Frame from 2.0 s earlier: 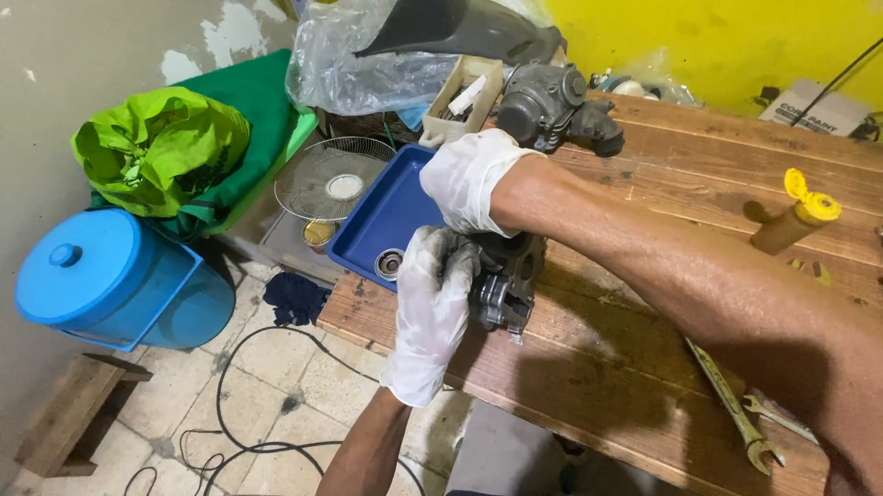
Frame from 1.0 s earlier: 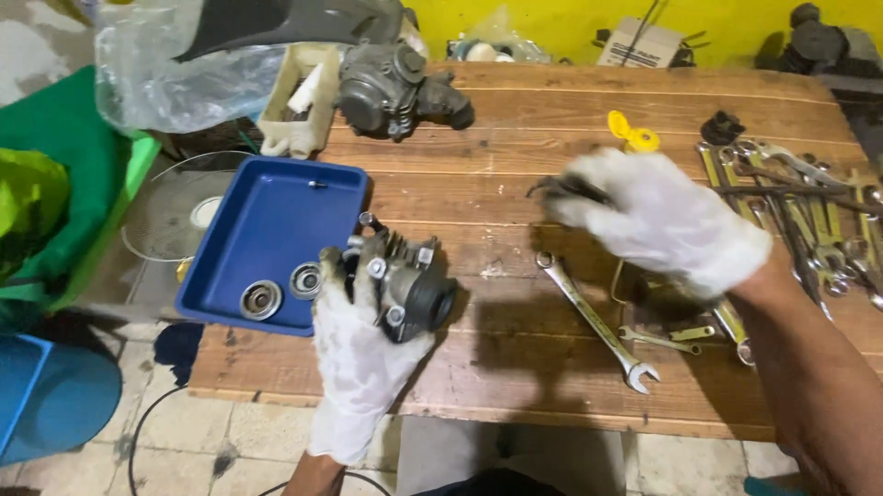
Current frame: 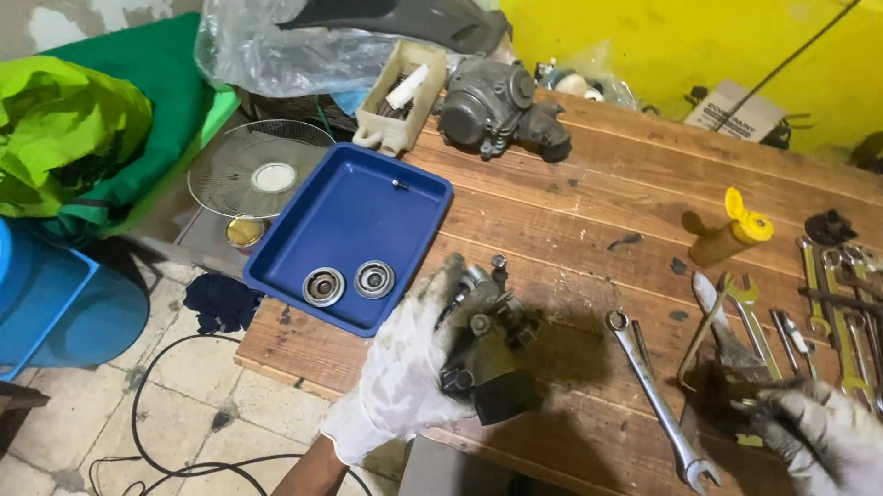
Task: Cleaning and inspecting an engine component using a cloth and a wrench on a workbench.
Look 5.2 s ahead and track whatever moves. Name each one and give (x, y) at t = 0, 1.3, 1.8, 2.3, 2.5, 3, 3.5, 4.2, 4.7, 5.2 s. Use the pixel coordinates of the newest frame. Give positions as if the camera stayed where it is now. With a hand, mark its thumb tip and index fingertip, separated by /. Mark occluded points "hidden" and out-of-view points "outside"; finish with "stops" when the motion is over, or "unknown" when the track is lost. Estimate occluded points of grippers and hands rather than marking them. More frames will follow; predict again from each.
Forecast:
small silver combination wrench: (756, 406) (478, 303) (469, 302) (487, 307) (491, 309) (487, 308) (484, 310) (499, 320) (511, 318) (487, 308)
left hand: (502, 398)/(478, 284) (500, 400)/(472, 295) (495, 397)/(474, 295) (484, 398)/(473, 296) (487, 395)/(472, 296) (499, 388)/(461, 298) (494, 377)/(463, 308) (495, 377)/(470, 302) (508, 389)/(461, 300) (497, 369)/(464, 302)
right hand: (770, 441)/(755, 394) (517, 251)/(523, 268) (480, 250)/(482, 250) (514, 282)/(534, 303) (529, 282)/(540, 305) (529, 269)/(543, 293) (537, 275)/(528, 287) (510, 325)/(503, 334) (526, 302)/(527, 325) (513, 275)/(513, 294)

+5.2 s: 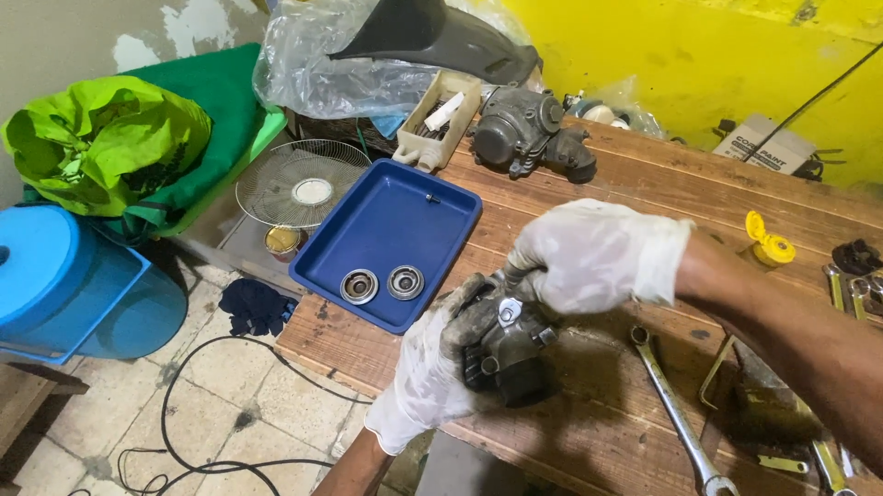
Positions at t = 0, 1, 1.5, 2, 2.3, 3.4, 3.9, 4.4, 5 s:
grey metal cylinder head with black intake pipe: (502, 342) (502, 338) (516, 344) (498, 317) (531, 341) (633, 350) (629, 349) (622, 360) (614, 360)
small silver combination wrench: (513, 303) (518, 307) (548, 332) (580, 359) (619, 364) (676, 386) (680, 387) (675, 385) (653, 432)
left hand: (519, 366)/(492, 299) (521, 377)/(489, 296) (513, 397)/(495, 289) (513, 357)/(456, 281) (539, 398)/(493, 296) (668, 372)/(643, 310) (664, 378)/(644, 311) (621, 377)/(641, 314) (625, 376)/(638, 317)
right hand: (537, 277)/(536, 296) (536, 292)/(545, 312) (543, 266)/(553, 287) (532, 386)/(569, 277) (564, 383)/(586, 309) (685, 416)/(674, 385) (694, 404)/(675, 390) (686, 407)/(662, 392) (653, 413)/(654, 410)

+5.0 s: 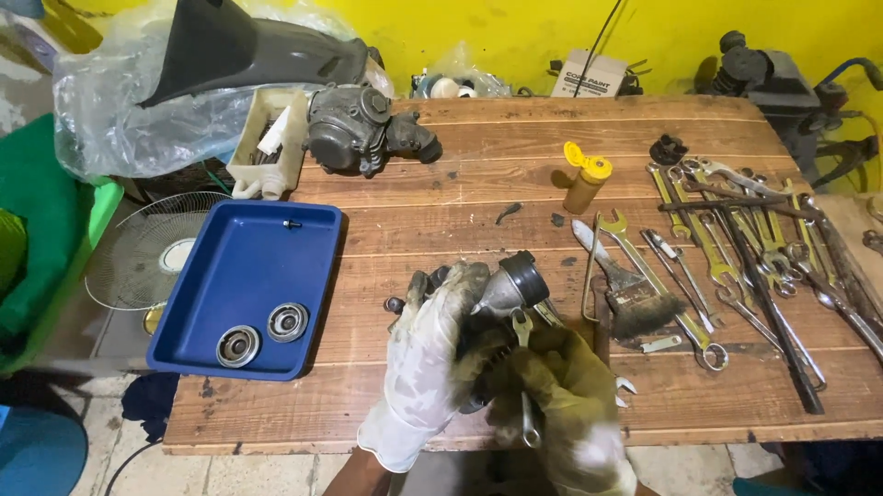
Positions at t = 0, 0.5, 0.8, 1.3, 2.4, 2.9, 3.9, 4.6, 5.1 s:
grey metal cylinder head with black intake pipe: (477, 324) (485, 324) (487, 321) (491, 319) (494, 324) (495, 321) (494, 322) (493, 326) (494, 335)
small silver combination wrench: (526, 376) (543, 334) (536, 323) (533, 324) (537, 331) (537, 323) (539, 372) (518, 343) (525, 418)
left hand: (494, 334)/(481, 278) (509, 352)/(484, 273) (505, 349)/(485, 274) (509, 347)/(486, 272) (507, 331)/(485, 276) (499, 323)/(484, 273) (498, 321)/(485, 272) (492, 317)/(484, 277) (496, 327)/(484, 279)
right hand: (519, 360)/(523, 354) (549, 342)/(535, 343) (543, 328)/(536, 342) (537, 329)/(521, 341) (543, 338)/(526, 326) (542, 327)/(527, 336) (535, 341)/(532, 343) (518, 338)/(520, 332) (551, 406)/(533, 341)

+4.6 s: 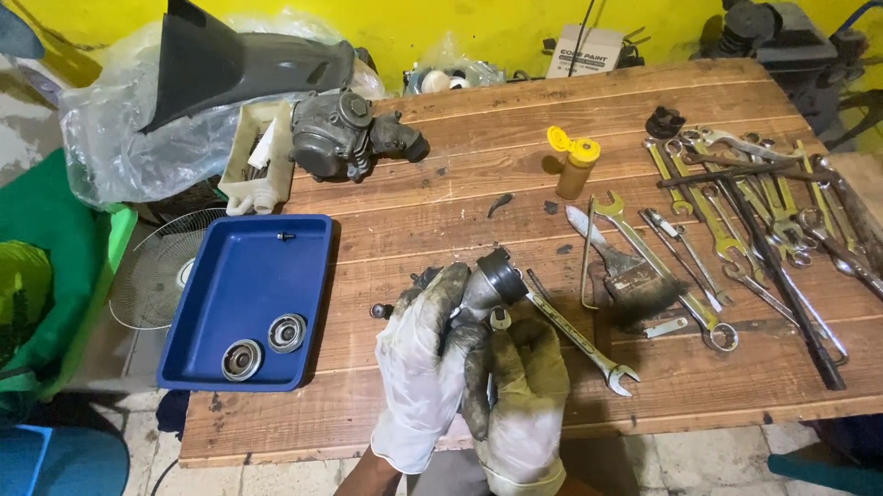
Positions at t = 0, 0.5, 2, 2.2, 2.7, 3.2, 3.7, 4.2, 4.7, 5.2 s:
small silver combination wrench: (502, 338) (509, 413) (514, 320) (514, 324) (508, 330) (506, 333) (526, 346) (547, 281) (555, 287) (563, 294)
left hand: (469, 315)/(455, 275) (474, 324)/(457, 277) (472, 317)/(455, 273) (472, 316)/(458, 271) (471, 318)/(456, 273) (475, 321)/(457, 275) (514, 358)/(459, 272) (482, 345)/(422, 286) (470, 357)/(413, 289) (467, 363)/(411, 277)
right hand: (500, 333)/(504, 326) (535, 400)/(516, 335) (524, 328)/(504, 322) (520, 333)/(506, 320) (521, 337)/(514, 331) (519, 345)/(510, 314) (550, 349)/(528, 354) (556, 285)/(556, 281) (548, 290)/(515, 232) (516, 259)/(493, 231)

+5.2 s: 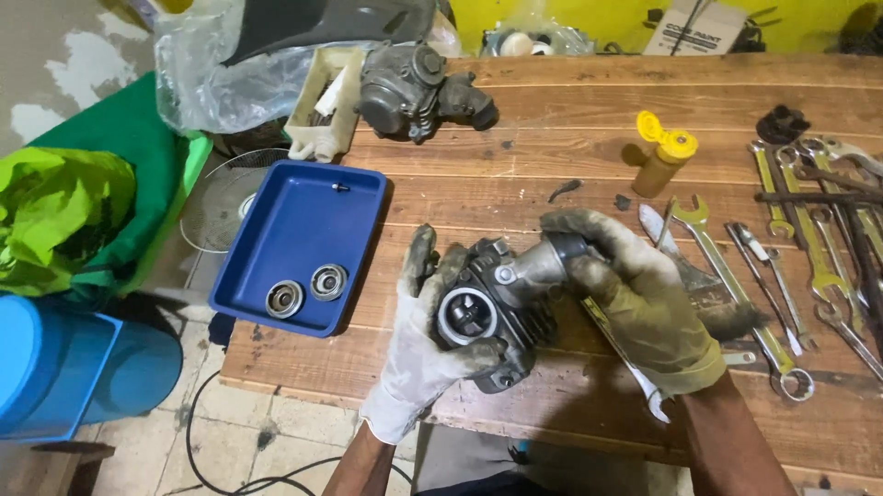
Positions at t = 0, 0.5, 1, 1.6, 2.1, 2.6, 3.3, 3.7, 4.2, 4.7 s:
grey metal cylinder head with black intake pipe: (493, 310) (467, 308) (503, 293) (484, 322) (471, 323) (442, 250) (455, 234) (455, 233) (454, 234) (458, 254)
left hand: (498, 355)/(456, 255) (480, 424)/(432, 305) (523, 357)/(449, 283) (456, 389)/(460, 283) (444, 345)/(435, 276) (407, 197)/(419, 195) (419, 173)/(421, 185) (405, 169)/(405, 200) (405, 170)/(413, 197) (420, 206)/(438, 203)
right hand: (574, 259)/(553, 222) (581, 252)/(565, 211) (617, 245)/(605, 215) (586, 447)/(603, 396) (519, 419)/(545, 354) (442, 183)/(448, 176) (445, 135)/(463, 138) (452, 129)/(464, 127) (454, 136)/(462, 133) (481, 214)/(494, 180)

